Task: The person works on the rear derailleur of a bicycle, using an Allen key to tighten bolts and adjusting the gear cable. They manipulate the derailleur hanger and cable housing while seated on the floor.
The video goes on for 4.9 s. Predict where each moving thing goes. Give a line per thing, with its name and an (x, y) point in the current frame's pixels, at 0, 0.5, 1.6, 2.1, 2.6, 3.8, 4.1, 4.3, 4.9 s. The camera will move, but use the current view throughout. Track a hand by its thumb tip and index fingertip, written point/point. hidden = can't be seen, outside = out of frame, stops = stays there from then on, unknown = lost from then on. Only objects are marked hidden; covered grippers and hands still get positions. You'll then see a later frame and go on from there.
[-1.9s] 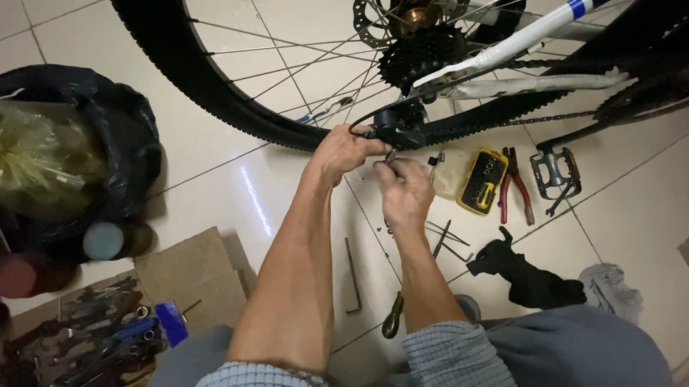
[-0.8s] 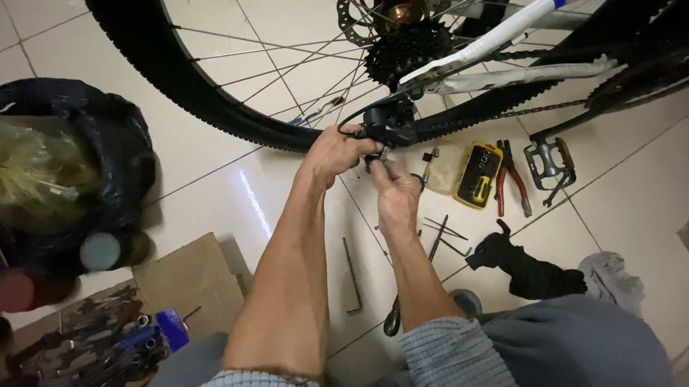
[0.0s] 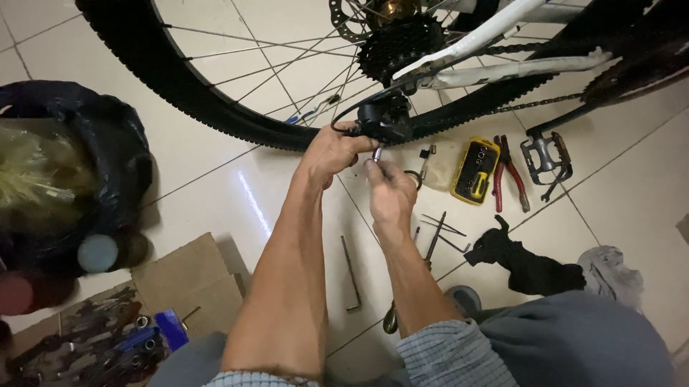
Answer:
silver L-shaped socket wrench: (377, 156) (380, 153) (378, 155) (381, 152) (382, 157) (377, 229) hidden hidden hidden
left hand: (379, 143)/(375, 140) (378, 144)/(375, 143) (383, 143)/(376, 144) (383, 145)/(376, 143) (378, 148)/(372, 146) (377, 145)/(370, 149) (377, 149)/(371, 150) (372, 151)/(372, 147) (354, 152)/(349, 140)
right hand: (368, 163)/(368, 165) (371, 155)/(369, 152) (371, 161)/(370, 159) (370, 154)/(367, 153) (369, 162)/(379, 167) (369, 236)/(372, 240) (376, 190)/(374, 192) (382, 165)/(374, 167) (354, 166)/(354, 163)

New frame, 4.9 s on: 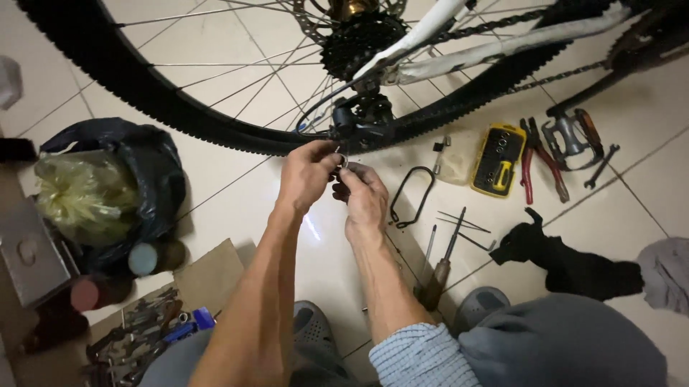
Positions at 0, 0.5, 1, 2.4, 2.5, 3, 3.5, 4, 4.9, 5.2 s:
thin steel gear cable: (343, 159) (338, 163) (349, 166) (345, 174) (347, 173) (350, 169) (350, 167) (348, 169) (348, 164) (351, 164)
left hand: (338, 156)/(336, 144) (336, 166)/(337, 160) (350, 176)/(347, 170) (342, 165)/(340, 161) (340, 165)/(340, 160) (347, 169)/(343, 161) (342, 171)/(345, 164) (345, 171)/(342, 161) (343, 171)/(340, 162) (345, 171)/(338, 168)
right hand: (342, 169)/(345, 166) (343, 171)/(343, 166) (354, 172)/(353, 167) (336, 194)/(342, 185) (335, 194)/(343, 185) (345, 169)/(358, 166) (346, 178)/(361, 157) (366, 172)/(372, 161) (353, 166)/(357, 162) (358, 168)/(358, 169)

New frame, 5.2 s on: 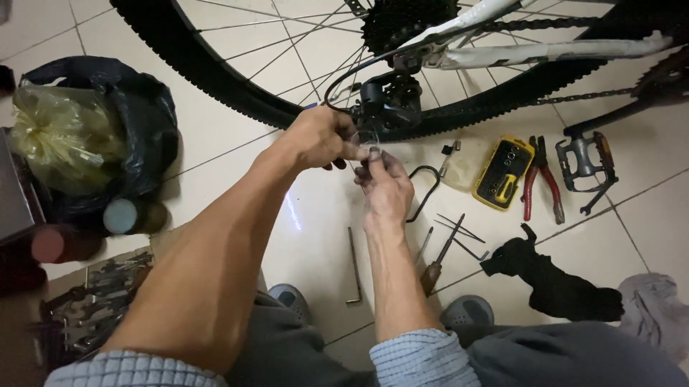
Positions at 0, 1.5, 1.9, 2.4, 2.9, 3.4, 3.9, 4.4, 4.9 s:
thin steel gear cable: (369, 146) (402, 143) (383, 143) (374, 149) (376, 142) (375, 147) (380, 143) stops
left hand: (364, 150)/(355, 147) (359, 160)/(364, 160) (339, 163)/(337, 163) (347, 172)/(353, 170) (350, 140)/(350, 142) (350, 143)/(354, 143) (370, 135)/(369, 139) (371, 131)/(369, 139) (362, 138)/(365, 145)
right hand: (375, 151)/(374, 153) (399, 151)/(393, 145) (391, 147)/(394, 148) (379, 157)/(385, 151) (372, 154)/(383, 151) (380, 156)/(385, 148) (382, 157)/(383, 144) (377, 152)/(380, 141) (401, 155)/(394, 152)

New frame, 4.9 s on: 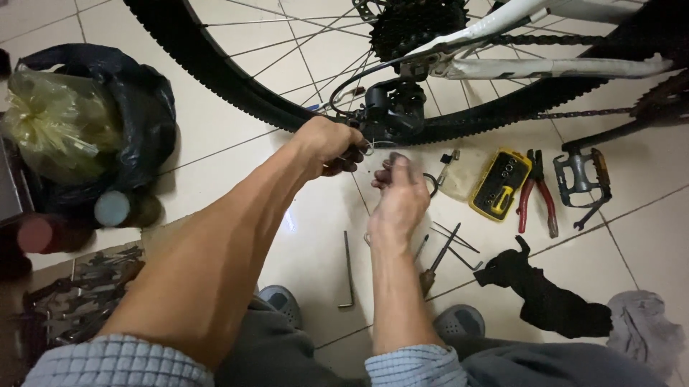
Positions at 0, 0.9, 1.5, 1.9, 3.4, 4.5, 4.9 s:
left hand: (363, 142)/(365, 149) (379, 148)/(375, 147) (370, 151)/(362, 144) (378, 153)/(370, 144) (386, 158)/(383, 151) (378, 162)/(364, 157) (389, 163)/(385, 150)
right hand: (400, 161)/(394, 157) (402, 171)/(402, 165) (398, 175)/(396, 171) (387, 166)/(381, 160) (507, 142)/(509, 136) (394, 207)/(383, 202) (400, 160)/(381, 153)

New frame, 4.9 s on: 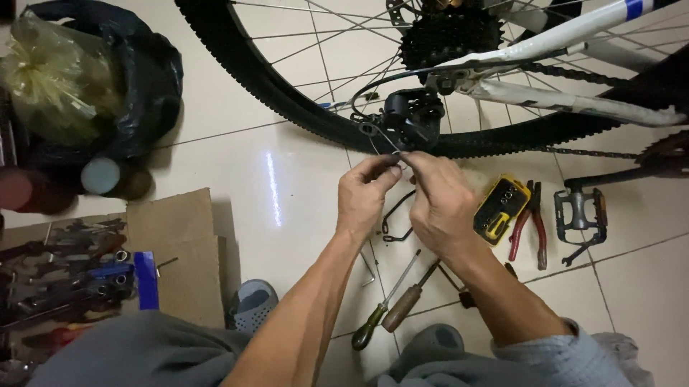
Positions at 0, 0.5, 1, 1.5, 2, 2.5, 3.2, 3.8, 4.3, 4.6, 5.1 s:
thin steel gear cable: (388, 149) (385, 155) (377, 166) (390, 171) (395, 160) (407, 160) (403, 148) (403, 155) (395, 155) (395, 157) (403, 153)
left hand: (400, 170)/(398, 156) (380, 165)/(381, 152) (388, 173)/(381, 169) (386, 170)/(387, 167) (381, 160)/(382, 155) (401, 158)/(403, 159) (394, 159)/(397, 146) (399, 195)/(394, 182) (366, 178)/(366, 172) (385, 162)/(390, 156) (394, 155)/(394, 155)
right hand: (417, 168)/(399, 157) (397, 169)/(379, 162) (409, 175)/(394, 171) (398, 178)/(398, 167) (409, 162)/(412, 153) (408, 165)/(413, 155) (582, 168)/(584, 163) (397, 183)/(400, 182) (413, 155)/(422, 158) (397, 159)/(402, 154) (413, 158)/(415, 150)

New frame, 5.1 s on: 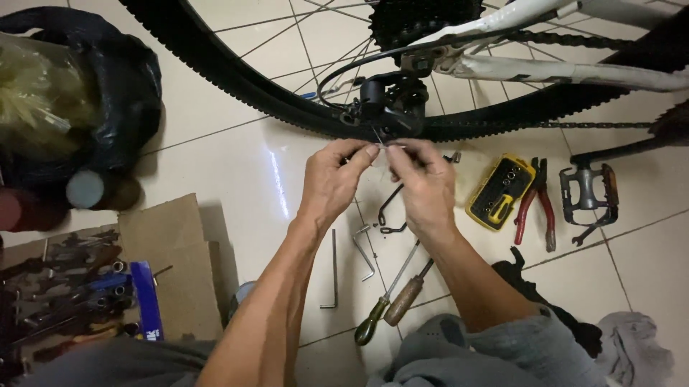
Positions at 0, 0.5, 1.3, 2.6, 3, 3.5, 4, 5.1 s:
thin steel gear cable: (381, 144) (366, 142) (369, 163) (371, 153) (370, 160) (362, 156) (368, 174) (364, 171)
left hand: (372, 147)/(373, 146) (359, 148)/(362, 140) (369, 165)/(365, 149) (369, 165)/(380, 156) (369, 173)/(377, 177) (366, 172)/(372, 167) (367, 168)/(370, 163) (363, 172)/(364, 157)
right hand: (391, 148)/(393, 140) (586, 155)/(596, 148) (381, 171)/(380, 155) (572, 188)/(571, 180) (375, 166)/(376, 166) (373, 160)/(376, 146) (373, 164)/(371, 160) (541, 231)/(539, 223)

